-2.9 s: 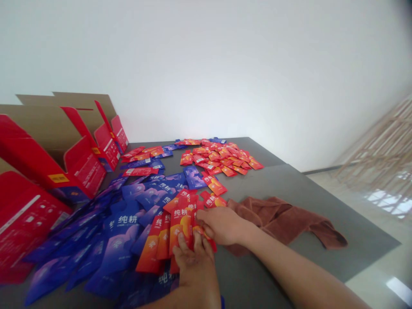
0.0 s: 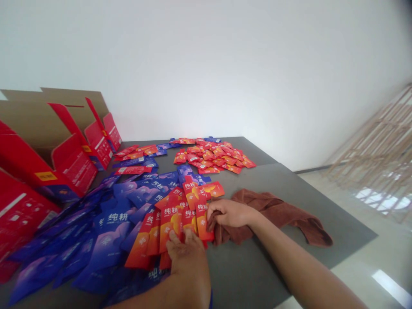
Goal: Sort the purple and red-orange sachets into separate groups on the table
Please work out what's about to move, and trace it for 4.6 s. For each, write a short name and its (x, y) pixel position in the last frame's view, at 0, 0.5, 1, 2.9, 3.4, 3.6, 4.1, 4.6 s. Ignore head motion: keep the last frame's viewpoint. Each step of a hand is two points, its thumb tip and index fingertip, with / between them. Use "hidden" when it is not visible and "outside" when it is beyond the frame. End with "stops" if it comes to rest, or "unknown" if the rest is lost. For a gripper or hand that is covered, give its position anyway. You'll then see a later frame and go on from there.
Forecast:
brown cloth: (277, 213) (279, 215) (297, 194) (280, 211) (276, 210) (278, 209) stops
red-orange sachet: (189, 223) (193, 222) (195, 223) (194, 232) stops
red-orange sachet: (205, 221) (205, 217) (217, 217) (208, 220) (209, 223) stops
left hand: (187, 251)/(193, 233) (210, 237)/(217, 214) (201, 242)/(208, 229) (216, 241)/(218, 227) (217, 251)/(222, 237) (217, 252)/(221, 239) (213, 254)/(219, 239) (213, 253)/(219, 239)
right hand: (215, 223)/(211, 224) (209, 202)/(207, 202) (337, 144)/(332, 140) (216, 209)/(216, 205) (220, 229)/(203, 228) (222, 211)/(208, 207) (222, 220)/(207, 217) (223, 224)/(207, 225)

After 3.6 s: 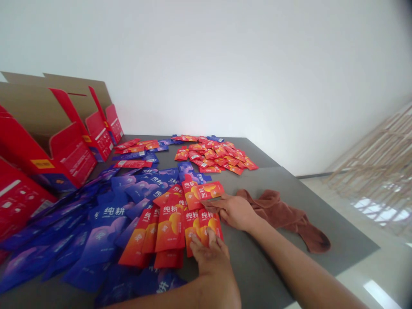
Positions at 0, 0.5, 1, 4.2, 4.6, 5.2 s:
brown cloth: (280, 215) (281, 216) (282, 217) (292, 228) stops
red-orange sachet: (210, 226) (210, 227) (209, 225) hidden hidden (204, 235)
red-orange sachet: hidden hidden hidden (222, 225) (216, 218) hidden
right hand: (222, 212)/(208, 207) (222, 221)/(206, 217) (222, 225)/(206, 226) (226, 211)/(219, 202) (219, 215)/(219, 208) (230, 236)/(223, 239)

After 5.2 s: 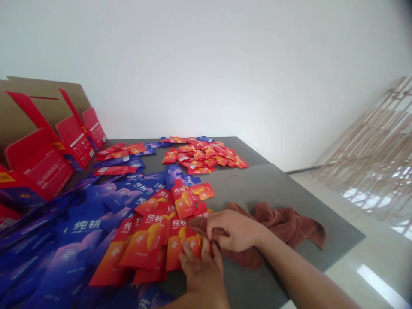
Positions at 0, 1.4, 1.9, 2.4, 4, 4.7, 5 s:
brown cloth: (278, 227) (277, 226) (266, 204) hidden (289, 243) stops
red-orange sachet: (193, 240) (189, 241) (185, 252) stops
red-orange sachet: hidden (207, 236) (208, 233) (207, 234) (196, 229) (199, 235) hidden
red-orange sachet: hidden hidden (240, 164) hidden (206, 224) (209, 231) (203, 220)
left hand: (199, 268)/(214, 245) (206, 262)/(214, 244) (210, 261)/(213, 244) (215, 258)/(214, 245) (204, 250)/(214, 234) (206, 262)/(218, 245) (207, 263)/(216, 246)
right hand: (219, 239)/(211, 243) (214, 223)/(206, 226) (243, 167)/(248, 166) unknown

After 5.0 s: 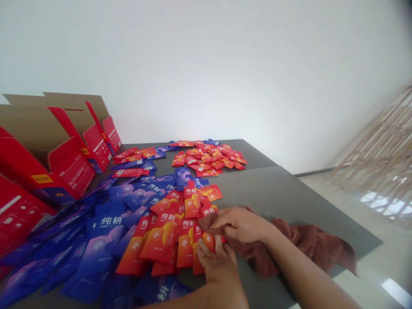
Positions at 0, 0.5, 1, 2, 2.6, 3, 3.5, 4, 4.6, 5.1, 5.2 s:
brown cloth: (297, 243) (295, 242) (296, 242) (295, 242) (238, 198) (268, 218) (281, 227) (293, 224) (294, 224) (292, 223) (292, 222)
red-orange sachet: (212, 220) (211, 219) (212, 221) (214, 220) (219, 226) (220, 225) (216, 225) (213, 226) (205, 221) stops
red-orange sachet: hidden hidden hidden hidden (206, 174) (212, 172) (230, 222) (228, 230) (216, 220) (219, 225) (218, 224)
left hand: (217, 262)/(225, 245) (218, 262)/(225, 246) (217, 260)/(224, 244) (217, 262)/(223, 246) (221, 260)/(225, 247) (221, 261)/(226, 246) (222, 256)/(224, 245) (213, 257)/(221, 244) (219, 253)/(229, 236) (217, 256)/(227, 240) (216, 255)/(226, 240)
right hand: (225, 227)/(209, 232) (223, 226)/(210, 233) (224, 224)/(210, 230) (225, 227)/(221, 235) (212, 177)/(212, 173) (220, 170)/(220, 170) (236, 198)/(227, 187) (223, 217)/(221, 215) (219, 210)/(216, 207) (222, 224)/(221, 227) (219, 213)/(218, 216)

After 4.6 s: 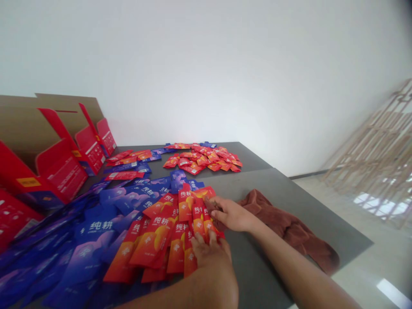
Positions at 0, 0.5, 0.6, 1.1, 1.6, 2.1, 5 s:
brown cloth: (288, 227) (286, 225) (286, 224) (287, 223) (286, 224) (286, 224) (272, 233)
right hand: (214, 213)/(212, 210) (217, 227)/(216, 231) (214, 217)/(213, 220) (214, 213)/(212, 216) (212, 215)/(211, 218) (212, 214)/(211, 217) (219, 191)/(222, 192)

